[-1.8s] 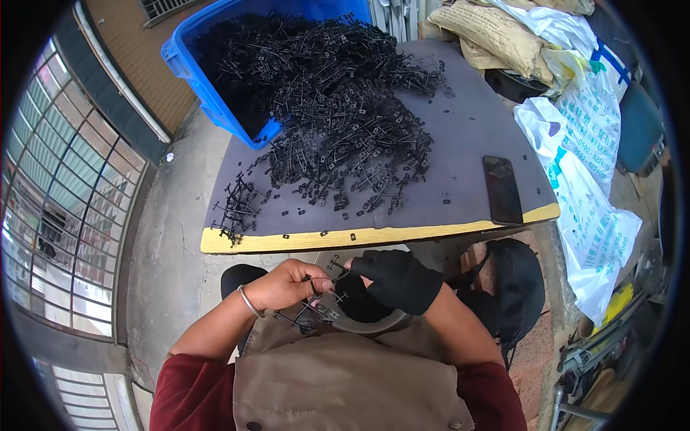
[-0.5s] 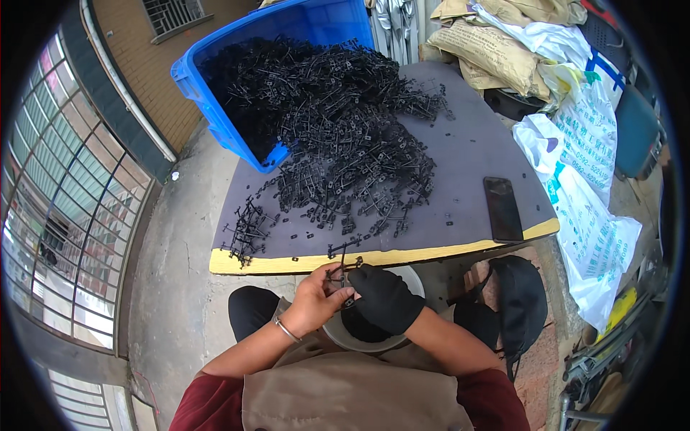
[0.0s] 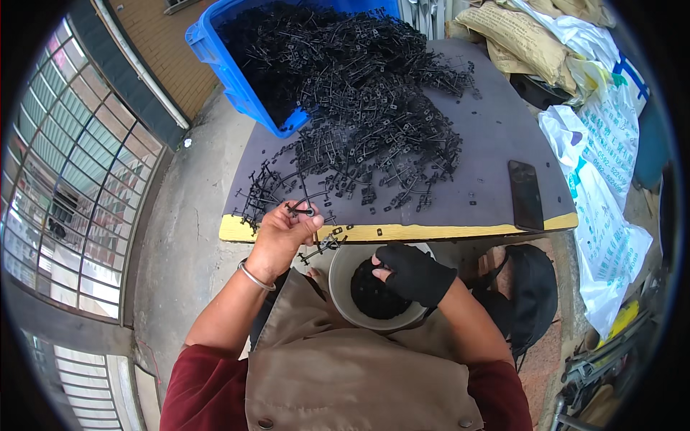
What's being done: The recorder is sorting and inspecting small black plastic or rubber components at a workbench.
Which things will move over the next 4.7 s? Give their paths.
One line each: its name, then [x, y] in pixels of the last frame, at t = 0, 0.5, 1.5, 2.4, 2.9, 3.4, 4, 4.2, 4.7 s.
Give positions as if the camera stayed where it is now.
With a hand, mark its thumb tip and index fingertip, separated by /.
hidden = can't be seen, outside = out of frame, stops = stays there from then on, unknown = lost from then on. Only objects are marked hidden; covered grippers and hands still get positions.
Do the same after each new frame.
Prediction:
black plastic sprue with small clips: [308, 218] [347, 223] [333, 227] hidden hidden [252, 202] [250, 195] [250, 201] [241, 210]
black plastic sprue with small clips: hidden hidden hidden [420, 187] [381, 195] [380, 192] [380, 198] [385, 203] [386, 204]
left hand: [318, 220]/[312, 212] [359, 234]/[356, 223] [347, 245]/[352, 237] [234, 175]/[230, 161] [356, 222]/[363, 230] [245, 207]/[240, 195] [233, 203]/[239, 194] [231, 209]/[233, 208] [234, 220]/[235, 222]
right hand: [383, 265]/[385, 258] [366, 261]/[364, 254] [364, 264]/[366, 270] [428, 203]/[431, 197] [403, 220]/[402, 216] [399, 217]/[401, 215] [401, 218]/[402, 214] [411, 208]/[411, 204] [414, 201]/[415, 201]

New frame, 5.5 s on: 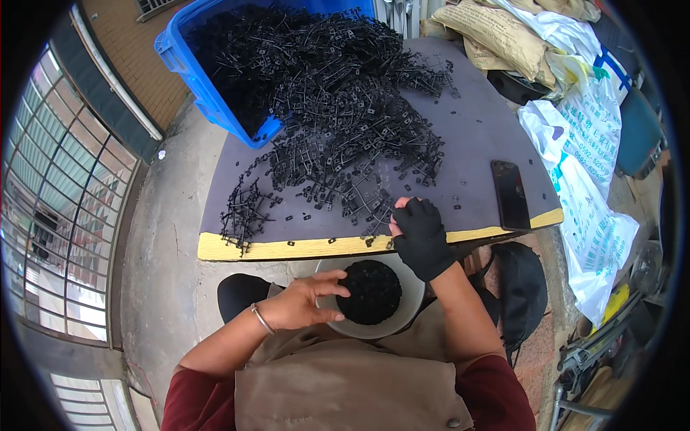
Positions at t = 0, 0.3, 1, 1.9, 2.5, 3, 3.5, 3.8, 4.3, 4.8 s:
black plastic sprue with small clips: [372, 212] [361, 221] [354, 240] [370, 274] [354, 270] [315, 271] [354, 250] [358, 266] [350, 254] [332, 239]
left hand: [339, 308]/[343, 294] [355, 242]/[360, 240] [352, 244]/[344, 215] [355, 266]/[368, 278] [356, 263]/[358, 262] [312, 265]/[312, 263] [346, 246]/[350, 245] [350, 260]/[348, 260] [342, 249]/[343, 249] [326, 226]/[326, 225]
right hand: [396, 231]/[396, 221] [375, 258]/[373, 249] [360, 268]/[357, 245] [388, 258]/[380, 250] [380, 255]/[383, 244] [408, 257]/[413, 268] [371, 254]/[368, 238] [383, 264]/[383, 260] [367, 259]/[369, 253] [382, 255]/[384, 249]

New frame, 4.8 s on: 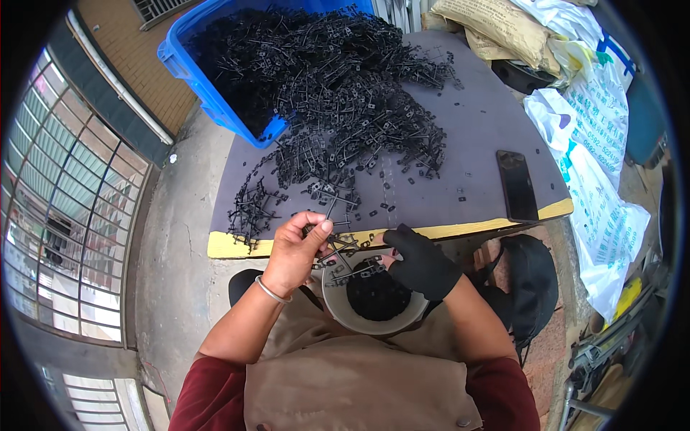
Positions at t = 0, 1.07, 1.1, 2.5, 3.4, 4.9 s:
black plastic sprue with small clips: [334, 235] [331, 235] [333, 238] [317, 229] [370, 227] [359, 234]
left hand: [328, 222]/[328, 222] [314, 220]/[321, 219] [317, 221]/[324, 220] [321, 227]/[322, 230] [364, 242]/[365, 229] [360, 250]/[358, 237]
right hand: [385, 249]/[387, 243] [377, 254]/[373, 245] [374, 257]/[370, 249] [387, 262]/[379, 247] [368, 277]/[367, 270] [377, 258]/[379, 250]

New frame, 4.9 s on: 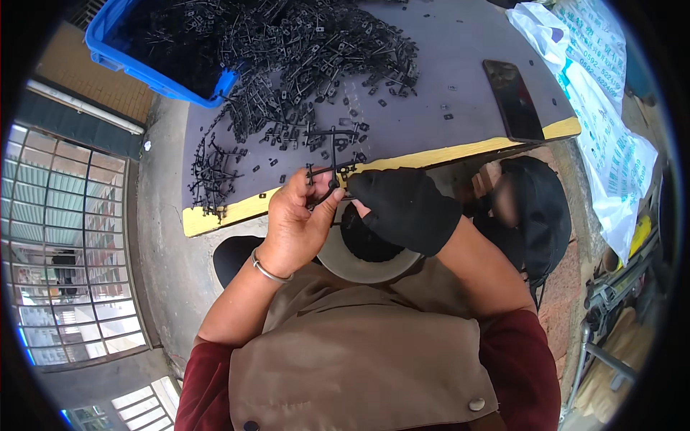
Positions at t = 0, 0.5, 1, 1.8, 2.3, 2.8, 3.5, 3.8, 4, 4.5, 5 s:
black plastic sprue with small clips: [333, 172] [259, 170] [319, 188] [331, 205] [324, 201] [289, 228] [208, 156] hidden hidden hidden hidden
black plastic sprue with small clips: hidden hidden hidden hidden hidden hidden hidden [307, 125] [298, 135] [317, 159] [304, 181]
left hand: [337, 192]/[332, 177] [264, 177]/[262, 168] [317, 194]/[312, 183] [316, 194]/[320, 216] [311, 192]/[317, 212] [275, 211]/[275, 236] [217, 171]/[187, 151] [227, 175]/[215, 162] [301, 172]/[303, 166] [310, 172]/[325, 180] [309, 176]/[319, 175]
right hand: [360, 198]/[360, 188] [378, 219]/[370, 202] [361, 209]/[351, 196] [370, 213]/[379, 210] [349, 191]/[344, 174] [366, 226]/[386, 226] [319, 141]/[314, 129] [323, 143]/[321, 126] [326, 151]/[328, 141] [343, 182]/[345, 172] [359, 179]/[360, 164]

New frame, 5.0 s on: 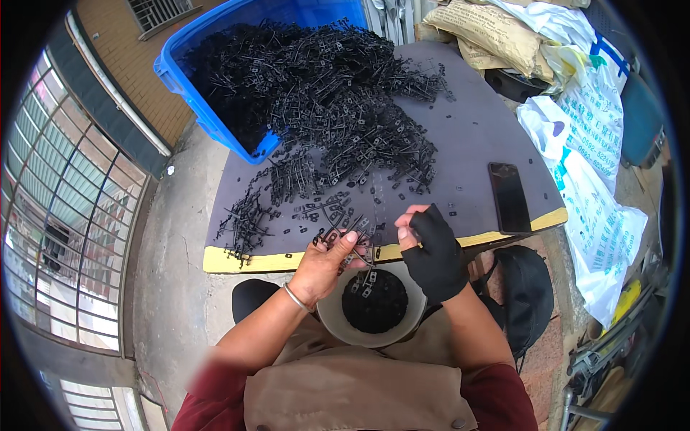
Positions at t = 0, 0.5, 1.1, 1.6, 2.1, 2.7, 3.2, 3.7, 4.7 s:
black plastic sprue with small clips: [347, 237] [352, 252] [298, 229] [325, 234] [307, 234] [348, 267] [294, 259] [325, 282] [325, 294]
left hand: [353, 234]/[358, 234] [372, 261]/[366, 262] [311, 233]/[305, 243] [344, 237]/[346, 243] [303, 228]/[308, 236] [348, 256]/[359, 278] [290, 247]/[300, 280] [324, 269]/[321, 300] [322, 287]/[311, 315]
right hand: [394, 241]/[396, 229] [381, 265]/[381, 257] [388, 275]/[385, 269] [367, 274]/[370, 266] [386, 285]/[393, 284] [364, 265]/[360, 248] [391, 276]/[389, 269] [373, 273]/[380, 275] [376, 296]/[376, 293]

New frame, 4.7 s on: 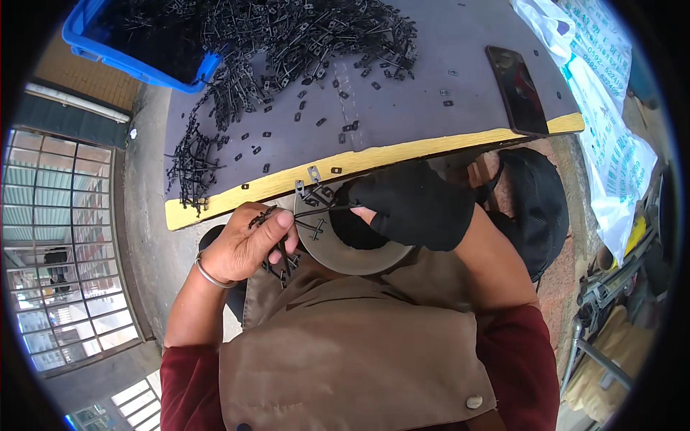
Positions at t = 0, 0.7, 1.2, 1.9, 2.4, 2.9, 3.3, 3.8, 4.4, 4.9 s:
black plastic sprue with small clips: [298, 219] [288, 245] [314, 164] [267, 158] [320, 185] [306, 201] [310, 210] [244, 219] [276, 234] [236, 218]
left hand: [290, 212]/[287, 250] [297, 245]/[286, 270] [319, 178]/[334, 171] [263, 172]/[288, 188] [290, 198]/[303, 218] [301, 218]/[308, 235] [298, 205]/[315, 207] [224, 219]/[240, 220] [260, 228]/[265, 229] [226, 222]/[233, 226]
right hand: [364, 210]/[364, 206] [342, 226]/[323, 217] [334, 202]/[338, 191] [355, 204]/[340, 182] [361, 209]/[367, 208] [348, 195]/[337, 175] [342, 218]/[350, 210] [372, 213]/[375, 208] [359, 227]/[362, 219] [337, 212]/[320, 185]

